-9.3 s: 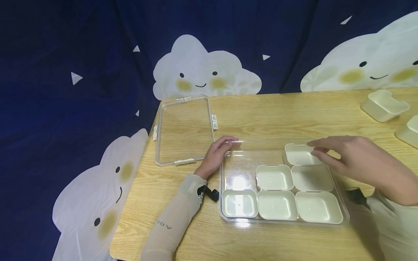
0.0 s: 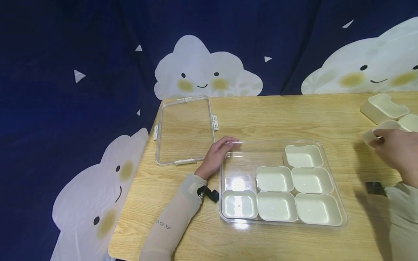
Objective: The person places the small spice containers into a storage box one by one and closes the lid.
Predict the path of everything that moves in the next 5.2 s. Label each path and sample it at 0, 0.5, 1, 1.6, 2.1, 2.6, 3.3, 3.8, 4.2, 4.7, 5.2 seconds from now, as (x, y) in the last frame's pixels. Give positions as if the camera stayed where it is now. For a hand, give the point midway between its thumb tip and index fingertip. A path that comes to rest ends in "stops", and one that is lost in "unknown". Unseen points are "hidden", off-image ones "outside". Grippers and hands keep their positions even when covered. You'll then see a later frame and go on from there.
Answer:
small cream plastic container: (382, 132) (374, 127) (364, 124) (355, 123) (345, 125) (338, 125) (319, 125) (295, 130) (281, 134) (272, 144) (268, 149)
right hand: (376, 137) (363, 140) (351, 138) (345, 142) (337, 144) (329, 144) (310, 143) (287, 148) (281, 153) (270, 163) (269, 166)

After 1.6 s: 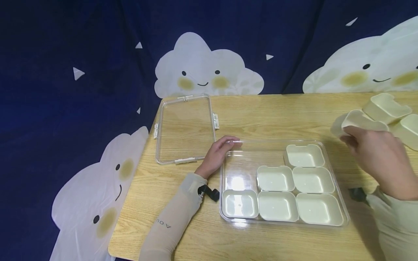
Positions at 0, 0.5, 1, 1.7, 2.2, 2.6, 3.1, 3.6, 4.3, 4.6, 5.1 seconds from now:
small cream plastic container: (357, 123) (347, 124) (340, 125) (321, 124) (297, 130) (282, 134) (273, 144) (269, 148) (270, 151) stops
right hand: (347, 142) (339, 143) (331, 144) (312, 143) (289, 147) (283, 152) (271, 163) (270, 166) (269, 168) (270, 169) (268, 175)

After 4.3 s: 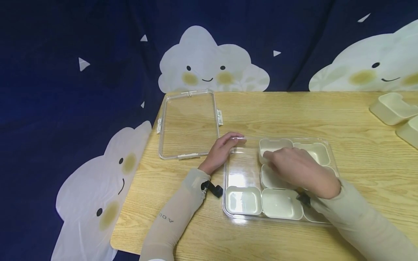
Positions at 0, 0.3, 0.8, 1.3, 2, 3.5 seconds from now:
right hand: (273, 166) (274, 167) (272, 174) (272, 173) (268, 166) (315, 134)

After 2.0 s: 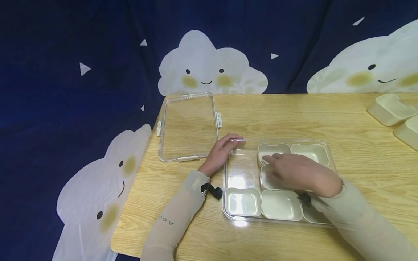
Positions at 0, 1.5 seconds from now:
right hand: (267, 167) (313, 135)

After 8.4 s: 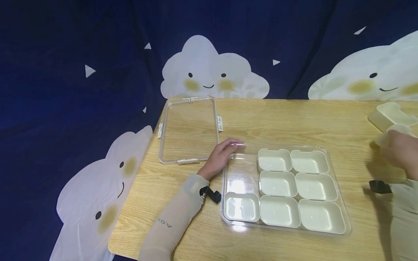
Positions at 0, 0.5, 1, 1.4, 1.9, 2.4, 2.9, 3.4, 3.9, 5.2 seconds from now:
small cream plastic container: hidden hidden (378, 125) (373, 124) (358, 123) (339, 125) (319, 130) (290, 137) (272, 144) (241, 166)

